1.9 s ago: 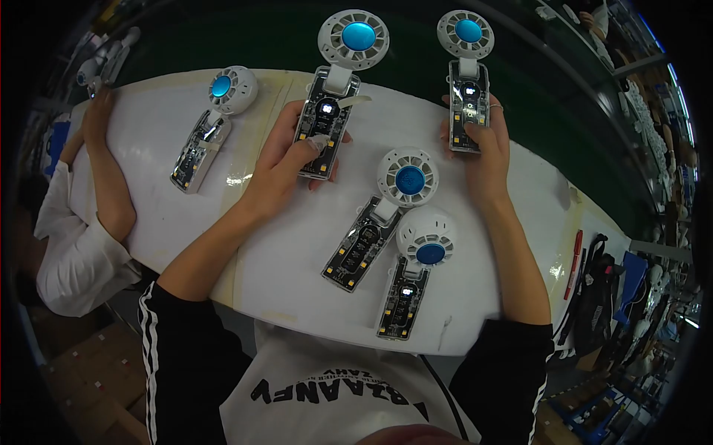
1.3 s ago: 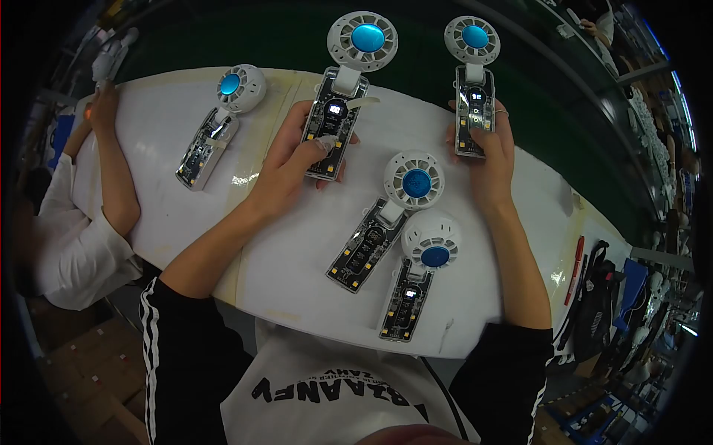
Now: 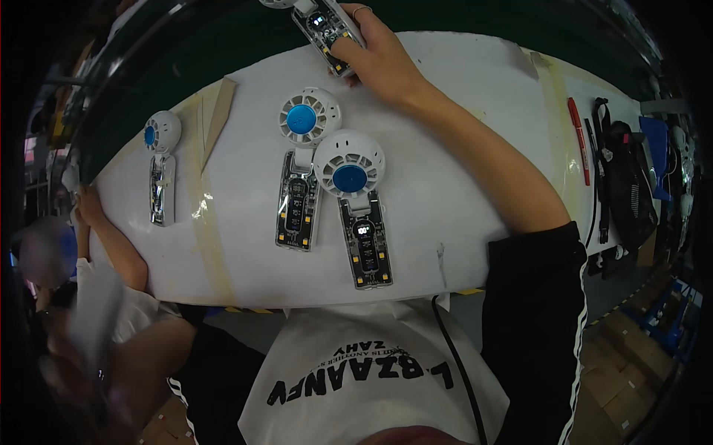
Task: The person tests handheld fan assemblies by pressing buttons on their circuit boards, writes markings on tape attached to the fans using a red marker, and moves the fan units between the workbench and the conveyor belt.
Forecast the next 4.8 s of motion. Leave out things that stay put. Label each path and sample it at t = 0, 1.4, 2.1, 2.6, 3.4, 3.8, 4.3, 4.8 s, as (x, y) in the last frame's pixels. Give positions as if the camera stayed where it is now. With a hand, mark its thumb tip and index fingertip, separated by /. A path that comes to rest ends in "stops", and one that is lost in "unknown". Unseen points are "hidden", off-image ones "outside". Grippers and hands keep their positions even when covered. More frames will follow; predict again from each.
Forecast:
white handheld fan with blue hub: (317, 20) outside (227, 24) stops
white handheld fan with blue hub: (95, 311) (237, 118) (248, 118) stops
left hand: (99, 310)/(73, 265) (225, 100)/(215, 87) (239, 196)/(237, 157) (235, 193)/(239, 156) (235, 193)/(237, 157) (234, 189)/(238, 157) (231, 191)/(234, 155) (240, 192)/(240, 159)
right hand: (331, 38)/(341, 11) outside (390, 3)/outside (397, 11)/outside (645, 87)/(656, 83) (676, 190)/(688, 205) (670, 183)/(678, 197) (670, 192)/(667, 193)

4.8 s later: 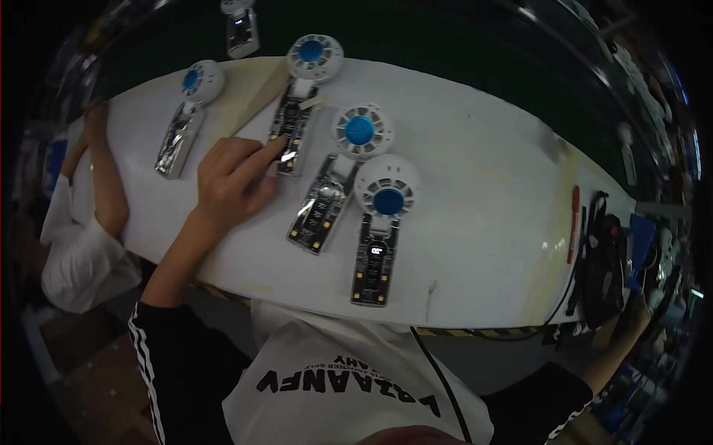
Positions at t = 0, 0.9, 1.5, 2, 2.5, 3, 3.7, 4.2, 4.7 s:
white handheld fan with blue hub: (338, 178) (343, 191) (359, 156) (365, 136) stops
white handheld fan with blue hub: (627, 154) (627, 154) (627, 154) (627, 154) (627, 154) (627, 154) (627, 154) (531, 55) (561, 52)
small strip of masking tape: hidden hidden hidden hidden (384, 120) (390, 122) (382, 149) stops
left hand: (263, 174)/(279, 142) (290, 240)/(297, 224) (329, 239)/(335, 228) (331, 205)/(332, 198) (329, 204)/(338, 195) (331, 207)/(343, 196) (326, 216)/(331, 200) (265, 108)/(278, 99) (465, 17)/(461, 31)
right hand: (641, 286)/(638, 287) (628, 252)/(643, 252) (392, 128)/(422, 82) (375, 136)/(411, 100) (373, 136)/(399, 114) (367, 147)/(405, 118) (480, 68)/(521, 51) (521, 63)/(552, 55) outside/(508, 2)

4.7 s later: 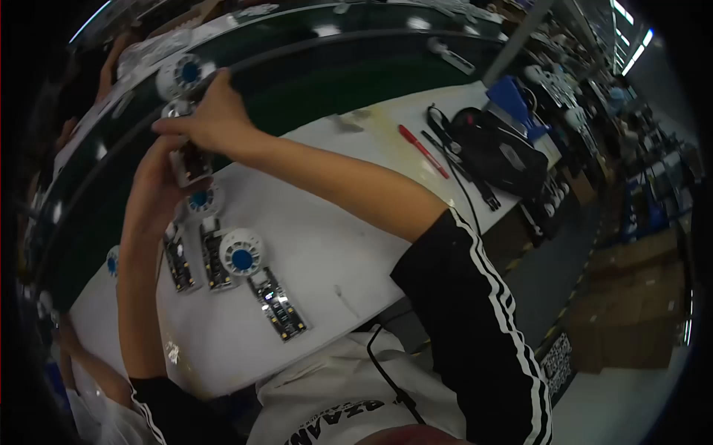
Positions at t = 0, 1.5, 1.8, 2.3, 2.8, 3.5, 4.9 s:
white handheld fan with blue hub: (185, 120) (90, 196) (94, 205) (139, 179) (135, 175) (102, 191) (101, 188)
white handheld fan with blue hub: (450, 56) (259, 92) (231, 119) (238, 111) (230, 119) stops
left hand: (178, 135)/(195, 134) (119, 196)/(135, 180) (126, 205)/(143, 193) (134, 211)/(138, 202) (128, 212)/(140, 202) (133, 211)/(141, 197) (135, 215)/(140, 196)
right hand: (165, 128)/(218, 81) (265, 103)/(258, 103) (240, 135)/(237, 127) (242, 138)/(245, 122) (240, 141)/(243, 125) (237, 137)/(237, 124) (241, 144)/(239, 123)

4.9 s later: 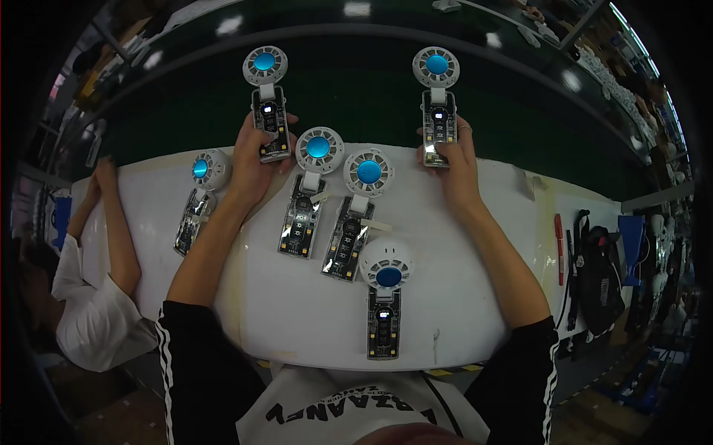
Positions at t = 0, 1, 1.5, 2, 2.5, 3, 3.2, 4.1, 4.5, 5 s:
white handheld fan with blue hub: (269, 103) (115, 164) (379, 96) (179, 268) stops
white handheld fan with blue hub: (438, 107) (616, 131) (346, 324) stops
red marker: (559, 249) (559, 249) (559, 249) (559, 249) (557, 244) (576, 262) (517, 330) (457, 371) (430, 376) (472, 385)
left hand: (268, 136)/(282, 115) (232, 35)/(235, 24) (311, 45)/(294, 27) (267, 54)/(272, 54) (247, 76)/(259, 65) (297, 375)/(310, 349) (399, 396)/(413, 368) (414, 403)/(396, 398) (401, 396)/(383, 392) (419, 410)/(441, 389)
right hand: (441, 145)/(443, 116) (612, 79)/(607, 70) (504, 148)/(537, 123) (589, 258)/(600, 248) (567, 257)/(576, 242) (576, 285)/(598, 264) (529, 356)/(560, 315) (515, 388)/(493, 373) (464, 406)/(475, 417) (487, 399)/(469, 376)

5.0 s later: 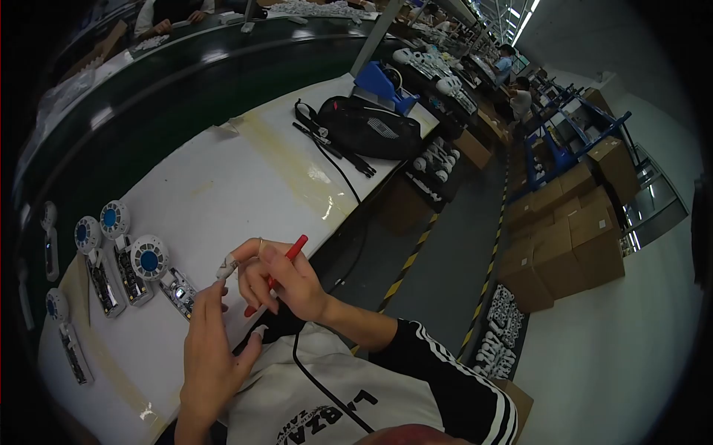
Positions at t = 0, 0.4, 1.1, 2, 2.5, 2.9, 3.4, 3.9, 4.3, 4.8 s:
white handheld fan with blue hub: (125, 254) (125, 254) (125, 254) (125, 254) (125, 254) (123, 255) (143, 253) stops
white handheld fan with blue hub: (167, 280) (167, 280) (167, 280) (180, 279) (213, 244) (211, 180) (212, 173) stops
red marker: (276, 276) (262, 317) (280, 227) (174, 197) (188, 209) (215, 148) (176, 205) (178, 204) (171, 209) (165, 212)
left hand: (252, 332)/(228, 294) (246, 338)/(240, 331) (200, 368)/(195, 367) (176, 298)/(165, 295) (205, 264)/(195, 264) (158, 294)/(151, 291) (177, 286)/(171, 288) stops
right hand: (257, 261)/(229, 262) (243, 321)/(228, 319) (254, 218)/(246, 223) (148, 180)/(147, 195) (161, 207)/(159, 183) (189, 137)/(185, 125) (143, 199)/(147, 214) (141, 200)/(144, 210) (136, 205)/(144, 220) (130, 209)/(138, 223)

